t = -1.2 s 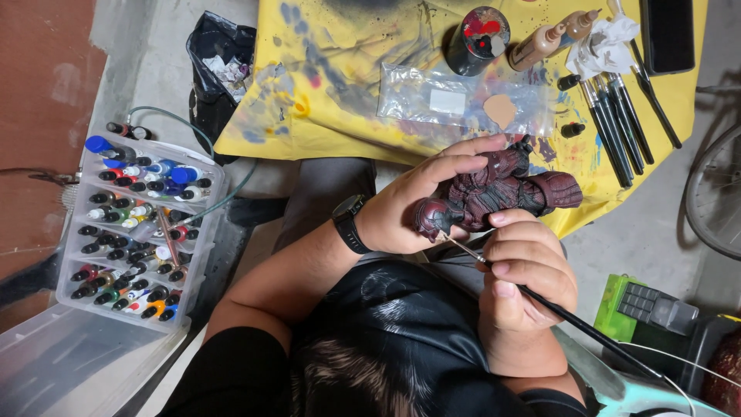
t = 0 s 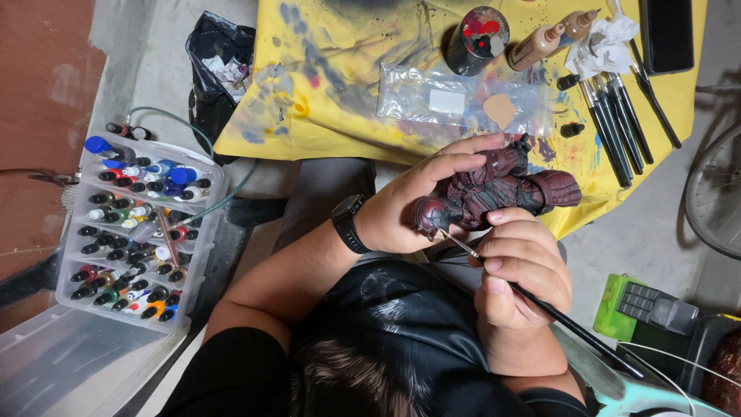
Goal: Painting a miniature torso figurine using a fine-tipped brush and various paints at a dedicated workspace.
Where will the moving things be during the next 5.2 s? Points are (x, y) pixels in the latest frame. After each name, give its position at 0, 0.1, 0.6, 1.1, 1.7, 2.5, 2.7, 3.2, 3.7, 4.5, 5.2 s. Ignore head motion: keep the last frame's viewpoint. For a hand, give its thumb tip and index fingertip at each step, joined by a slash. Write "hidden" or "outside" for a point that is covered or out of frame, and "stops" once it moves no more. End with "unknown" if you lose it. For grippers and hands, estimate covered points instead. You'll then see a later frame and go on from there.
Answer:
dark red torso figurine: (492, 192) (492, 191) (492, 191) (493, 192) (488, 196) (495, 196) (446, 160) (396, 115) (458, 121) (513, 154) (511, 155)
black fine-tipped paintbrush: (542, 303) (542, 304) (544, 304) (558, 308) (548, 317) (559, 340) (629, 273) (574, 141) (630, 256) (604, 299) (575, 293)
left hand: (474, 232)/(486, 164) (475, 233)/(484, 164) (471, 232)/(483, 164) (471, 234)/(486, 164) (470, 230)/(484, 179) (455, 247)/(463, 191) (395, 150)/(413, 109) (396, 172)/(339, 114) (451, 176)/(409, 117) (493, 201)/(480, 114) (499, 201)/(482, 115)
right hand: (495, 280)/(491, 270) (492, 279)/(490, 267) (494, 280)/(492, 268) (504, 282)/(499, 274) (501, 297)/(498, 285) (519, 321)/(516, 308) (623, 267)/(623, 265) (538, 125)/(533, 125) (586, 236)/(590, 230) (542, 272)/(540, 260) (516, 262)/(512, 249)

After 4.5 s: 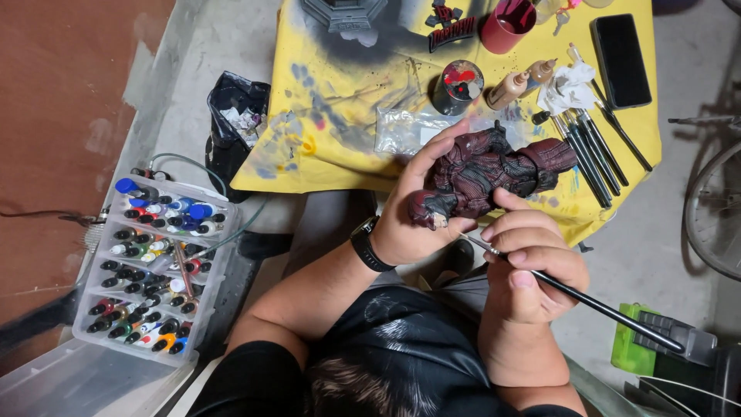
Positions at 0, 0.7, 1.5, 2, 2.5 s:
dark red torso figurine: (486, 174) (485, 174) (469, 179) (460, 186) (459, 197)
black fine-tipped paintbrush: (572, 292) (548, 289) (563, 256) (562, 252) (563, 244)
left hand: (474, 215)/(454, 142) (479, 215)/(457, 143) (474, 212)/(447, 138) (469, 211)/(449, 148) (473, 208)/(458, 167)
right hand: (518, 271)/(517, 262) (495, 264)/(492, 255) (526, 240)/(523, 232) (514, 228)/(513, 222) (513, 217)/(514, 212)

